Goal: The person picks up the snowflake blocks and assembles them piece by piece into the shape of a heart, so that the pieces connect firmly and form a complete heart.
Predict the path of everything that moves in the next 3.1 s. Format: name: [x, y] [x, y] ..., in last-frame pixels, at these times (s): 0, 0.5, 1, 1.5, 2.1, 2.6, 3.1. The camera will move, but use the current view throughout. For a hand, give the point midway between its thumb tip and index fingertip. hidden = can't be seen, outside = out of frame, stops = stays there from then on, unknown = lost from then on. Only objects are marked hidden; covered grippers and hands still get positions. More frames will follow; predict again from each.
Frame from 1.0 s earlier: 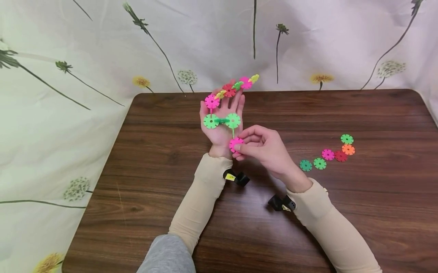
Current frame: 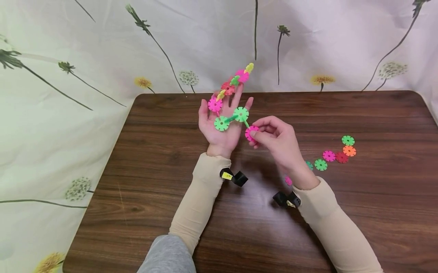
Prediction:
multicolored snowflake block chain: [218, 111] [229, 114] [232, 112] [234, 112] [228, 112] [229, 112] [234, 113]
pink snowflake block: [253, 135] [267, 124] [273, 121] [273, 120] [269, 118] [268, 119] [274, 124]
left hand: [200, 97] [214, 90] [221, 89] [223, 89] [218, 87] [218, 88] [223, 89]
right hand: [239, 130] [251, 119] [258, 116] [260, 116] [257, 113] [258, 115] [259, 119]

